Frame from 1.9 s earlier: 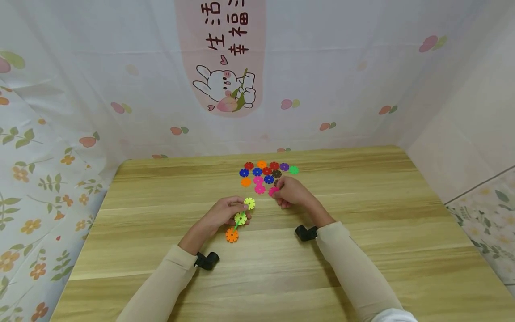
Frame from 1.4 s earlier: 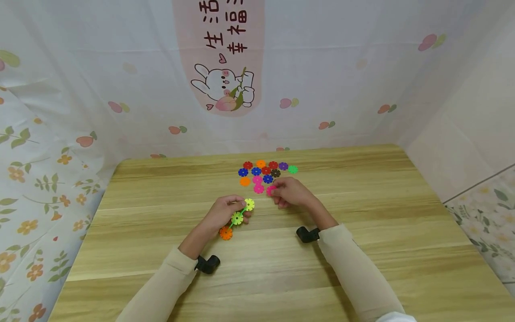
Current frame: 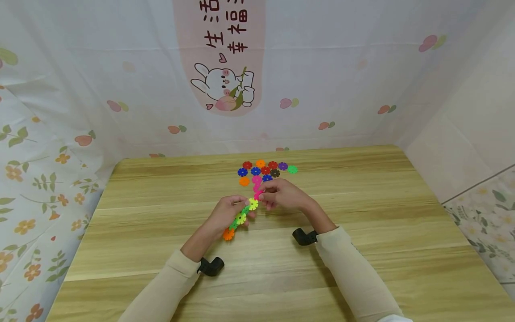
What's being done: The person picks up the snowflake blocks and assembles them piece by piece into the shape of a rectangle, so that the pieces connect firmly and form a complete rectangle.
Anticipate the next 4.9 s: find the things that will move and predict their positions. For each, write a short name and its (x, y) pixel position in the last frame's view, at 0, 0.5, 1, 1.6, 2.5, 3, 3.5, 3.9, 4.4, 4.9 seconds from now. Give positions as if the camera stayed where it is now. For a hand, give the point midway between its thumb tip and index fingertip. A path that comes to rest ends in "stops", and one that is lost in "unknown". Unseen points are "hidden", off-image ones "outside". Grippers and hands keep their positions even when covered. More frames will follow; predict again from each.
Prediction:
pink snowflake block: (257, 195) (258, 196) (257, 197) (256, 196) (246, 195) (245, 197) stops
right hand: (262, 199) (261, 199) (261, 202) (262, 197) (280, 179) (281, 181) (281, 184) (282, 187) (279, 186) (272, 187)

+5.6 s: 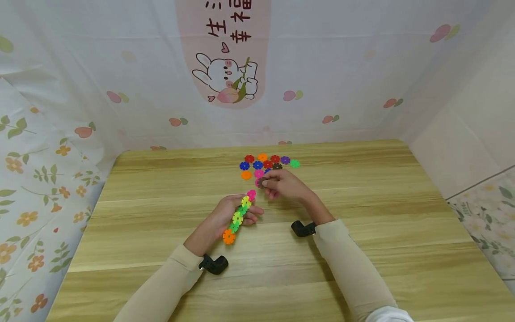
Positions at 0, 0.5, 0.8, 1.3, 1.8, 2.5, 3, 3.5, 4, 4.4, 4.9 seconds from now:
pink snowflake block: (251, 195) (255, 194) (256, 195) (257, 193) (256, 191) (258, 195) (254, 195) (242, 195) stops
brown snowflake block: (262, 182) (260, 184) (260, 184) (259, 183) (259, 182) (261, 186) (257, 185) (243, 187) stops
left hand: (253, 199) (257, 197) (259, 197) (259, 196) (259, 194) (260, 193) (259, 190) (248, 190) stops
right hand: (265, 185) (264, 187) (264, 188) (264, 187) (263, 188) (265, 191) (262, 190) (275, 171) (277, 169) (274, 171) (272, 172)

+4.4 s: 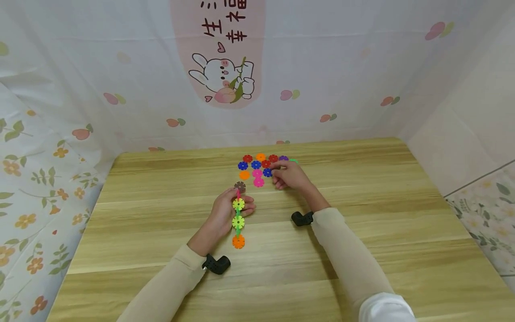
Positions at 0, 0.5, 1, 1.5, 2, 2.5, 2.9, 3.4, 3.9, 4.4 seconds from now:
chain of colorful snowflake blocks: (238, 222) (238, 223) (238, 225) (239, 226) (239, 226) (240, 227) (240, 228) (244, 228) (246, 229) (248, 230)
blue snowflake block: (267, 173) (268, 172) (269, 175) (270, 177) (265, 183) (257, 190) (251, 192) stops
right hand: (273, 170) (271, 172) (272, 177) (273, 181) (267, 185) (262, 192) (257, 194) (254, 196) (253, 196) (259, 190)

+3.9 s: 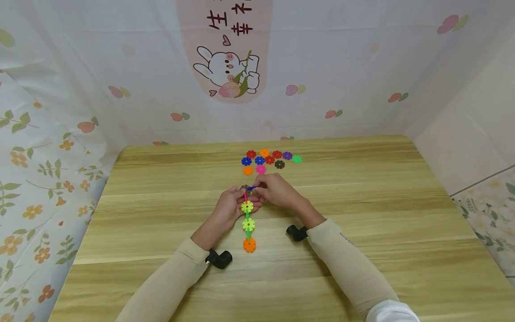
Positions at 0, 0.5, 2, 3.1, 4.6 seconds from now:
pink snowflake block: (262, 178) (262, 178) (265, 181) (270, 187) (264, 188)
right hand: (256, 192) (263, 186) (268, 183) (274, 190) (267, 191)

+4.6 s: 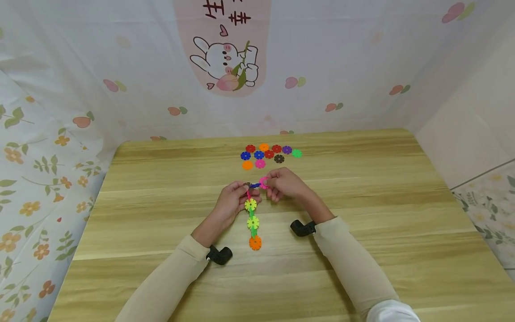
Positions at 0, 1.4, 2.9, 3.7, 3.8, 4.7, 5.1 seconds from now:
green snowflake block: (297, 153) (297, 153) (296, 153) (297, 154) (297, 155) (289, 169) (285, 174)
right hand: (267, 186) (263, 191) (299, 150) (298, 160) (299, 162) (292, 172) (288, 175)

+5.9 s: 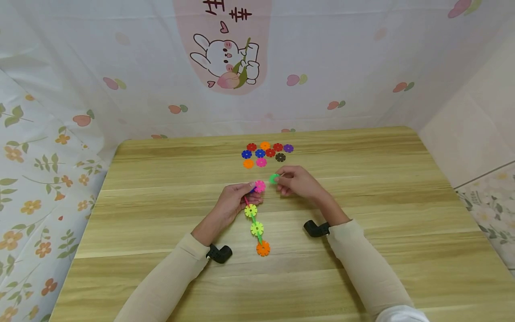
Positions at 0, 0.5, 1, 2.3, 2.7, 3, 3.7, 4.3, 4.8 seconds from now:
right hand: (277, 181) (272, 182) (269, 183) (274, 179) (281, 166) (282, 162) (283, 156) (285, 162) (287, 169)

